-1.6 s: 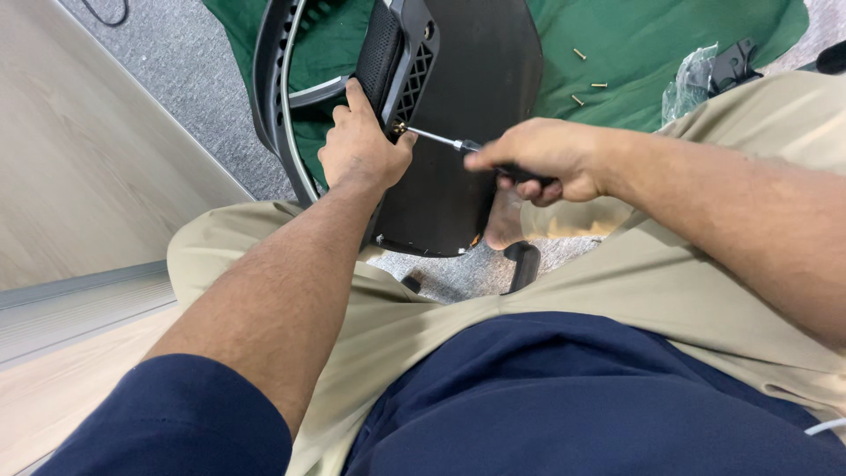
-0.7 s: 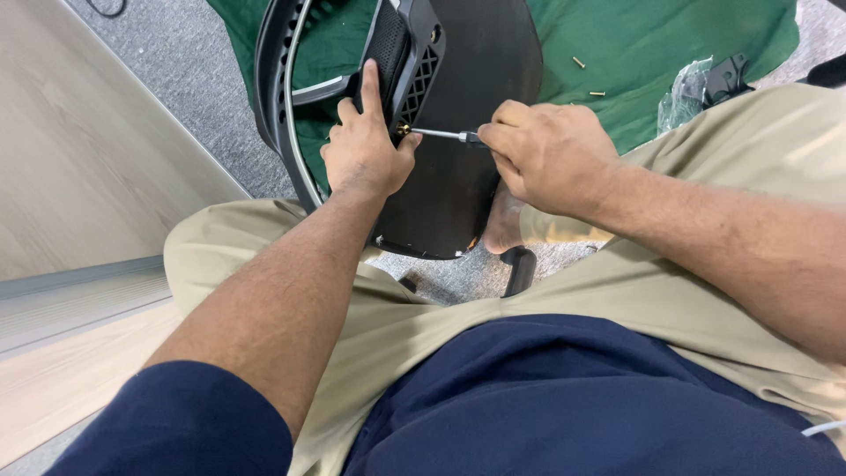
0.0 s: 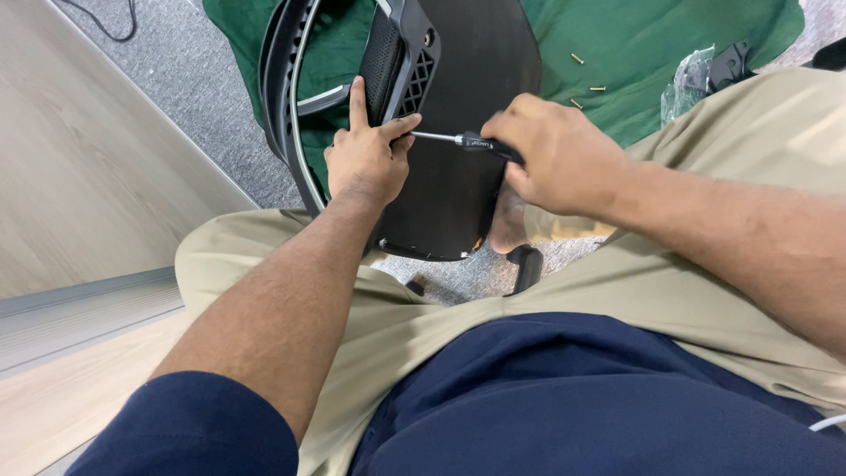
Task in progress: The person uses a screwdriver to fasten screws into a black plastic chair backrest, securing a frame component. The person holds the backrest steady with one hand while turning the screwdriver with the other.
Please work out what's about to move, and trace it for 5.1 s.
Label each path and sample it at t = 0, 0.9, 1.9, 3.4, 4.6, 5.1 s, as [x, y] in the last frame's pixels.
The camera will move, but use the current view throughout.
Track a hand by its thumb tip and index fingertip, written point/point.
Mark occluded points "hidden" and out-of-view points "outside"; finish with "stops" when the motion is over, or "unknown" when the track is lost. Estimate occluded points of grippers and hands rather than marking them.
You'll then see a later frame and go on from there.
black-handled screwdriver: [476, 141] [472, 149] [470, 152] [473, 150] [468, 158] [472, 140]
right hand: [496, 163]/[488, 140] [485, 154]/[493, 158] [489, 170]/[493, 151] [495, 169]/[494, 147] [480, 159]/[492, 172] [494, 165]/[484, 134]

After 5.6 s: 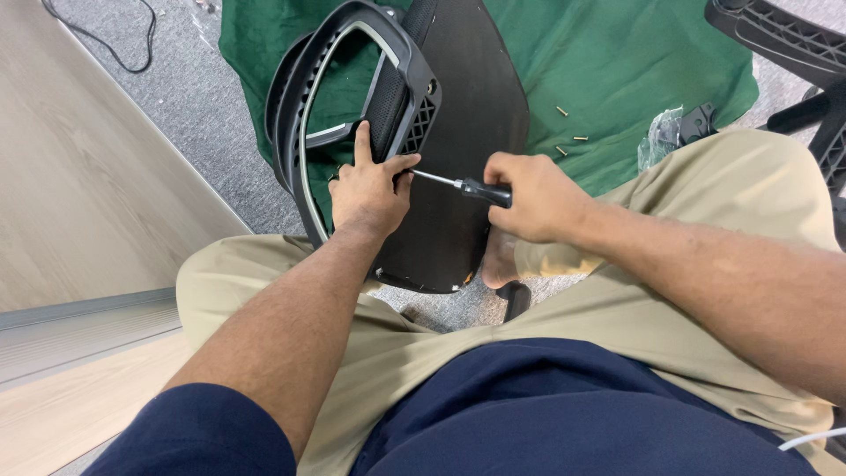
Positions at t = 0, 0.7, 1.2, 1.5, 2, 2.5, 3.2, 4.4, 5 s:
right hand: [492, 205]/[491, 182] [488, 210]/[485, 192] [474, 210]/[487, 200] [486, 188]/[488, 170] [487, 199]/[490, 177] [475, 202]/[484, 200] [478, 198]/[488, 202] [486, 194]/[483, 168] [490, 205]/[492, 188]

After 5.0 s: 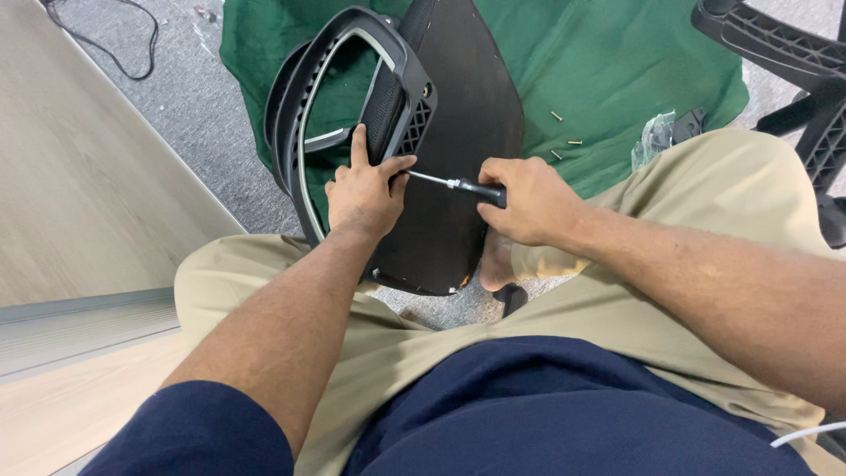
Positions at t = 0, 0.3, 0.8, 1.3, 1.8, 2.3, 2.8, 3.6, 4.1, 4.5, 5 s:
right hand: [486, 206]/[488, 189] [473, 187]/[481, 207] [477, 197]/[482, 179] [483, 211]/[482, 188] [477, 210]/[481, 193] [474, 187]/[471, 207] [469, 188]/[473, 171] [471, 192]/[477, 210] [477, 191]/[482, 176] [478, 216]/[479, 199] [469, 193]/[471, 213]

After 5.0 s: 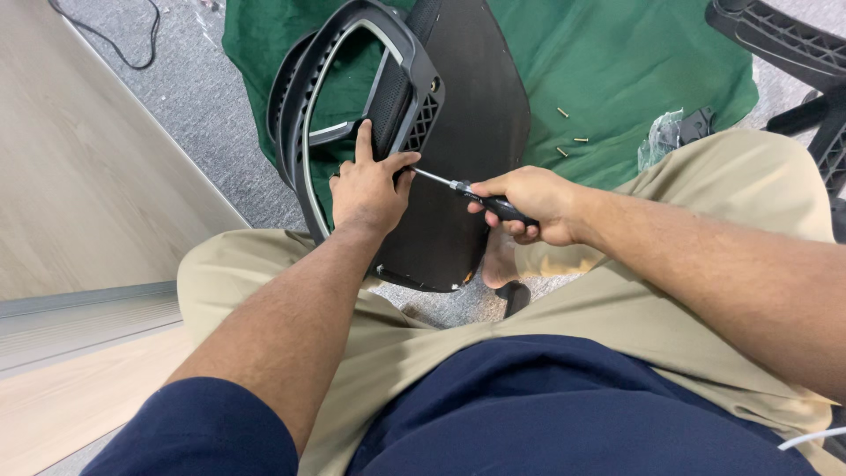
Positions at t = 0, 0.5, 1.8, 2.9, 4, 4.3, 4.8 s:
black-handled screwdriver: [471, 193] [473, 169] [469, 176] [468, 184] [468, 180] [467, 176] [469, 171]
right hand: [476, 191]/[477, 211] [485, 183]/[490, 162] [491, 195]/[492, 174] [476, 185]/[485, 208] [493, 205]/[498, 184] [481, 191]/[488, 176] [484, 188]/[487, 165]

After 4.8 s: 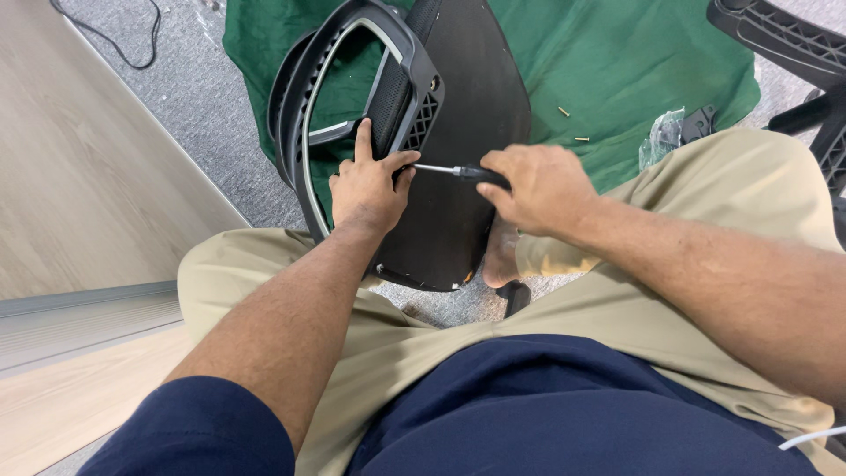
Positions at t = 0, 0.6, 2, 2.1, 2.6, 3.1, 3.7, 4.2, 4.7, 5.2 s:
right hand: [483, 189]/[487, 165] [489, 192]/[496, 177] [493, 198]/[498, 180] [493, 183]/[495, 164] [481, 191]/[492, 189] [477, 185]/[479, 202] [480, 190]/[484, 190] [483, 188]/[488, 168] [485, 196]/[497, 187] [475, 185]/[484, 209]

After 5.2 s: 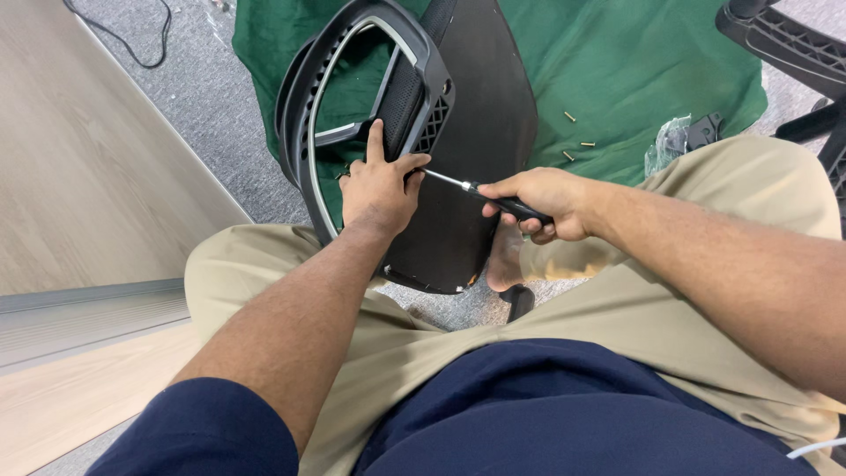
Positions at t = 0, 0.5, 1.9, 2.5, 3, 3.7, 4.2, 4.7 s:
left hand: [419, 182]/[425, 162] [419, 180]/[425, 160] [411, 178]/[422, 130] [416, 173]/[357, 127] [419, 171]/[369, 129] [422, 175]/[366, 131] [414, 163]/[359, 124] [404, 198]/[348, 162]
right hand: [484, 191]/[492, 215] [482, 193]/[501, 206] [478, 184]/[484, 204] [482, 186]/[494, 205] [493, 186]/[506, 191] [484, 179]/[489, 210] [491, 192]/[502, 180] [468, 194]/[475, 209]

